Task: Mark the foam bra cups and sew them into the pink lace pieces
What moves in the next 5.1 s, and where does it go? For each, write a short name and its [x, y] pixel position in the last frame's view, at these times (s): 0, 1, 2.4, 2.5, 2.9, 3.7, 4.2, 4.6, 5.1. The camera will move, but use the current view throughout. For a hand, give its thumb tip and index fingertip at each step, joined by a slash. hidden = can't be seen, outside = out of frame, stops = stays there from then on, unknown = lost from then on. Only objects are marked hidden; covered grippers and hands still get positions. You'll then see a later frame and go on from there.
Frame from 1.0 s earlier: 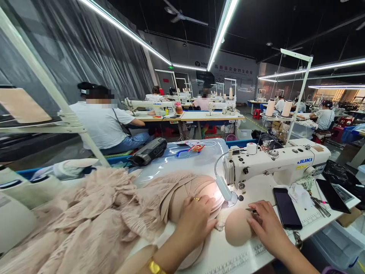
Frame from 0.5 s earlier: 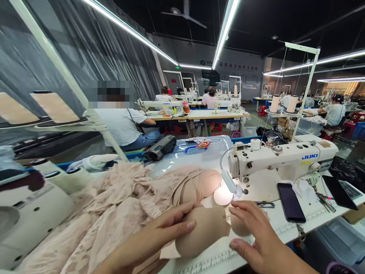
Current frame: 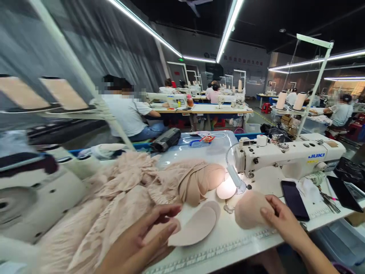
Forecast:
stack of beige foam cups: [195, 185] [195, 185] [195, 185] [195, 185] [195, 185] [209, 190] [204, 196] stops
beige foam cup piece: [195, 226] [163, 235] [143, 252] [143, 252] [161, 239] [167, 233] hidden hidden hidden
beige foam cup piece: hidden [201, 224] [172, 232] [203, 230] [251, 210] [257, 207] stops
right hand: [261, 210]/[257, 203] [210, 220]/[210, 224] [189, 227]/[192, 216] [216, 217]/[214, 213] [261, 199]/[260, 195] [224, 207]/[217, 188] [229, 210]/[218, 194] [228, 214]/[216, 202] [226, 220]/[214, 213]

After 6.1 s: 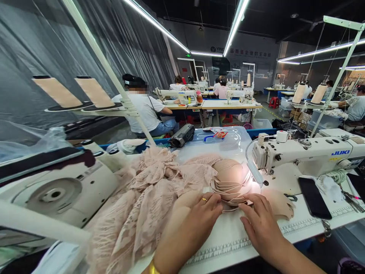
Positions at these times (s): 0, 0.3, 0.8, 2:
beige foam cup piece: hidden [192, 217] [188, 201] hidden
left hand: [214, 212]/[221, 214] [190, 207]/[196, 208] [200, 219]/[207, 213] [180, 202]/[177, 201]
right hand: [248, 214]/[238, 206] [250, 212]/[242, 205] [254, 217]/[245, 211] [254, 217]/[245, 215]

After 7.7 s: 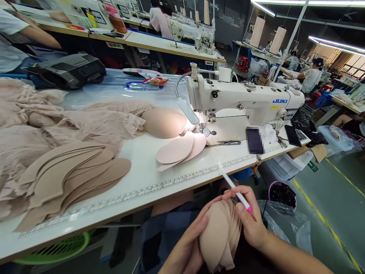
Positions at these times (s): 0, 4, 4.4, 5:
white marker with pink end: [235, 190] [243, 195] [242, 198] [242, 198]
stack of beige foam cups: [220, 234] hidden hidden [204, 236]
right hand: [238, 205]/[231, 196] [245, 184]/[240, 197] [244, 187]/[238, 200] [244, 190]/[237, 203]

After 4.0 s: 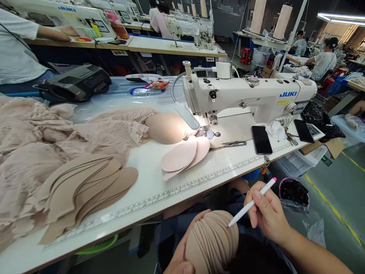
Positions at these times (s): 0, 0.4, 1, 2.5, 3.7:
white marker with pink end: [252, 202] [251, 206] [251, 206] [243, 212] [241, 220]
right hand: [254, 191]/[249, 204] [253, 194]/[247, 207] [253, 198]/[245, 212] [246, 202]/[239, 216] [245, 211]/[237, 225]

